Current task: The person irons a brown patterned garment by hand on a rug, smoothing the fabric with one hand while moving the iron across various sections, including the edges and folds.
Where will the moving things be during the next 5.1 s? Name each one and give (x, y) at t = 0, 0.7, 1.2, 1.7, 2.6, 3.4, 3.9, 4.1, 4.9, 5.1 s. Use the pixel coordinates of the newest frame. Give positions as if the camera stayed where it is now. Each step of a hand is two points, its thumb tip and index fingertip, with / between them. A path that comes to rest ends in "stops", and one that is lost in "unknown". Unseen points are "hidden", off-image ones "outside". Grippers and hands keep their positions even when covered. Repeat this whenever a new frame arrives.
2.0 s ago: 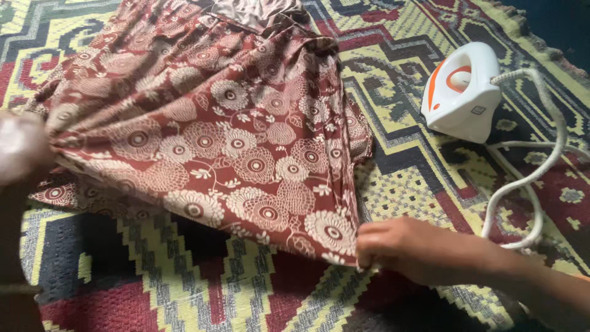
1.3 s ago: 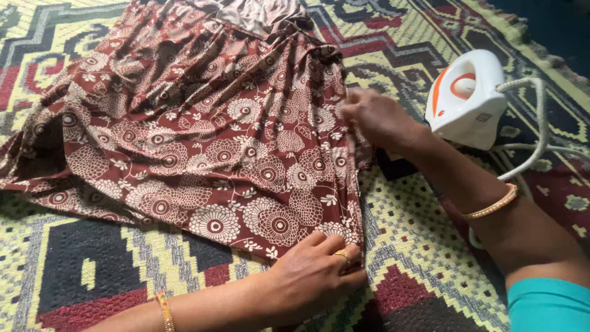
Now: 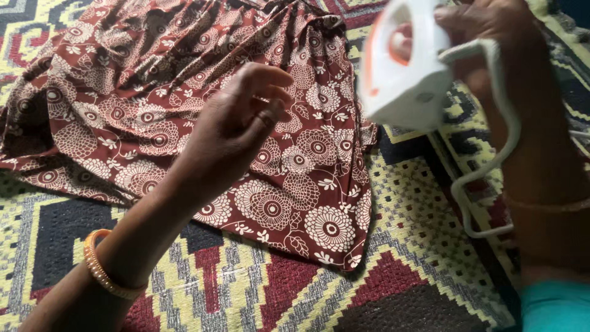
brown floral garment: (194, 115) (194, 115) (206, 114) (204, 122) (207, 120) (196, 124) stops
white and orange electric iron: (407, 66) (297, 175) (280, 202) (303, 223) (319, 218) (323, 184) (314, 199) (331, 150) stops
left hand: (277, 107)/(288, 92) (305, 128)/(306, 123) (297, 185)/(298, 184) (319, 210)/(326, 201) (346, 190)/(349, 183) (356, 149)/(358, 141) (347, 174)/(352, 168) (371, 109)/(369, 106) (261, 98)/(251, 90) (250, 125)/(236, 102)
right hand: (450, 25)/(440, 1) (353, 126)/(345, 124) (351, 166)/(354, 174) (365, 169)/(375, 176) (373, 137)/(370, 139) (385, 123)/(377, 114) (385, 125)/(378, 115) (384, 124)/(377, 114) (394, 113)/(386, 91) (347, 125)/(356, 80)

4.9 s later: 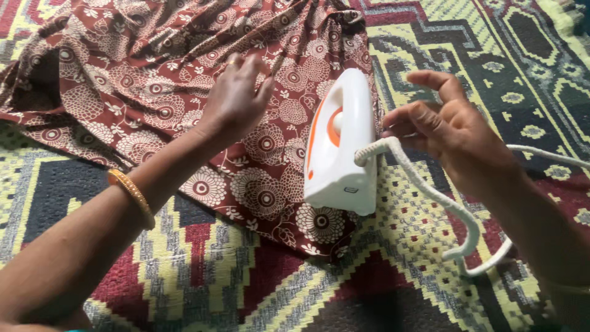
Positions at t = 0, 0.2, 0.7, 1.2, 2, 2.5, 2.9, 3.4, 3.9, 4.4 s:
brown floral garment: (198, 101) (198, 101) (198, 101) (198, 101) (184, 102) (162, 105) stops
white and orange electric iron: (343, 146) (344, 146) (353, 86) (363, 192) (332, 69) (349, 107) (369, 184) (323, 70) (294, 141) (254, 110)
left hand: (276, 82)/(267, 72) (262, 109)/(250, 84) (217, 97)/(207, 71) (216, 95)/(208, 73) (356, 252)/(359, 243) (241, 94)/(245, 79) (197, 94)/(184, 67) (185, 91)/(171, 65) (176, 87)/(162, 63) (167, 84)/(156, 65)
right hand: (415, 112)/(409, 88) (363, 119)/(377, 74) (356, 45)/(363, 20) (362, 159)/(367, 118) (331, 26)/(330, 7) (347, 77)/(348, 39) (364, 157)/(360, 109) (317, 38)/(317, 10) (283, 113)/(280, 73) (234, 69)/(239, 41)

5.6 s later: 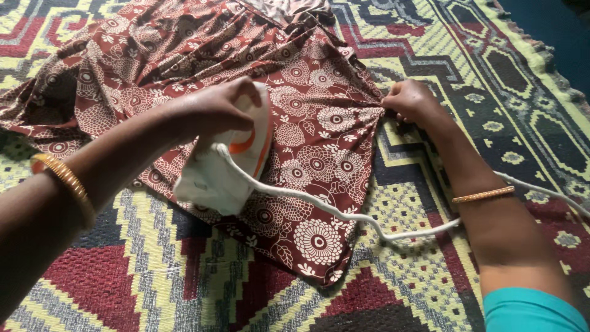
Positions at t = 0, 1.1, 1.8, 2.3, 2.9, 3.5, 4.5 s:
brown floral garment: (226, 78) (245, 126) (251, 129) (254, 127) (238, 101) (229, 131) (229, 131)
white and orange electric iron: (226, 157) (170, 158) (195, 116) (193, 126) (208, 179) (287, 117) (345, 127)
left hand: (250, 130)/(260, 105) (185, 133)/(189, 90) (210, 88)/(212, 65) (207, 100)/(215, 64) (231, 154)/(239, 115) (309, 89)/(305, 62) (372, 81)/(365, 62)
right hand: (385, 104)/(389, 107) (387, 101)/(390, 104) (386, 99)/(389, 101) (389, 98)/(391, 100) (386, 97)/(390, 100) (390, 95)/(393, 100) (398, 85)/(396, 90)

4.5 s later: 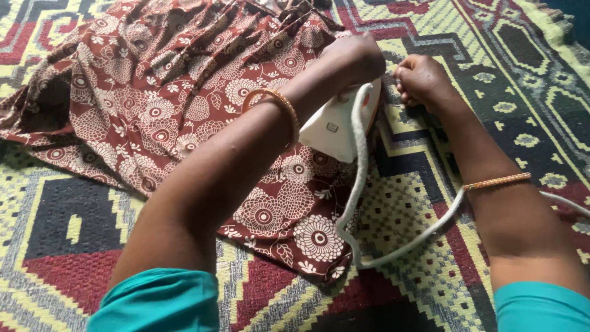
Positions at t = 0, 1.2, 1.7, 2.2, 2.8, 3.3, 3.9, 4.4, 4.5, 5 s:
brown floral garment: (221, 111) (221, 111) (221, 111) (221, 111) (221, 111) (221, 111) (221, 111) (217, 126) (220, 127) (227, 114)
white and orange electric iron: (343, 115) (403, 212) (341, 212) (305, 228) (366, 133) (380, 113) (509, 98) (506, 93) stops
left hand: (369, 65)/(362, 45) (203, 117)/(193, 91) (195, 114)/(183, 90) (188, 113)/(183, 89) (186, 114)/(181, 90) (188, 116)/(181, 92) (215, 237)/(235, 187) (184, 188)/(190, 172) (189, 192)/(192, 178) (269, 222)/(266, 221)
right hand: (398, 69)/(395, 73) (438, 199)/(404, 148) (353, 201)/(331, 164) (307, 222)/(264, 185) (381, 110)/(385, 90) (393, 99)/(393, 64) (502, 74)/(529, 39) (272, 49)/(266, 54) (265, 51)/(260, 56) (384, 57)/(389, 64)

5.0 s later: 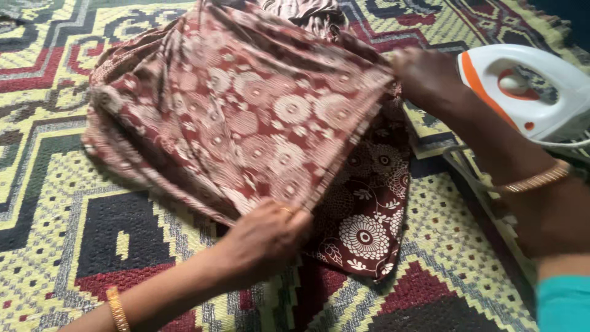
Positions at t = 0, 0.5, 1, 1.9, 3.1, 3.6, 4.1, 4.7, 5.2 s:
brown floral garment: (258, 124) (276, 132) (278, 131) (286, 135) (269, 142) stops
white and orange electric iron: (524, 94) (524, 94) (524, 94) (524, 94) (375, 76) (386, 114) (364, 133) (332, 112) (366, 192)
left hand: (298, 227)/(294, 227) (274, 167)/(289, 156) (237, 165)/(252, 157) (315, 254)/(348, 226) (264, 141)/(254, 117) (265, 140)/(257, 111) (263, 139)/(255, 110) (247, 134)/(238, 107) (247, 135)/(240, 108)
right hand: (398, 67)/(402, 73) (417, 61)/(407, 61) (426, 47)/(432, 35) (411, 86)/(417, 62) (366, 63)/(360, 39) (391, 119)/(375, 86) (370, 127)/(359, 111) (344, 111)/(327, 91) (386, 194)/(360, 169)

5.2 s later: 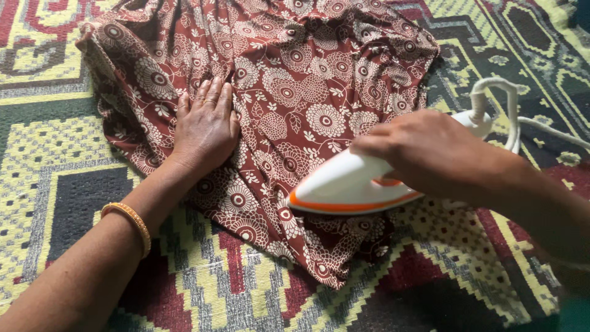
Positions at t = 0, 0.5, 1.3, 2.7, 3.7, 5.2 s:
white and orange electric iron: (364, 180) (315, 73) (361, 202) (419, 197) (322, 125) (394, 52)
left hand: (232, 113)/(224, 82) (232, 112)/(222, 82) (234, 114)/(225, 82) (285, 143)/(279, 108) (247, 121)/(240, 90) (315, 138)/(327, 106)
right hand: (378, 179)/(352, 153) (317, 69)/(306, 41) (358, 173)/(320, 162) (418, 187)/(396, 166) (321, 95)/(312, 71) (397, 30)/(395, 12)

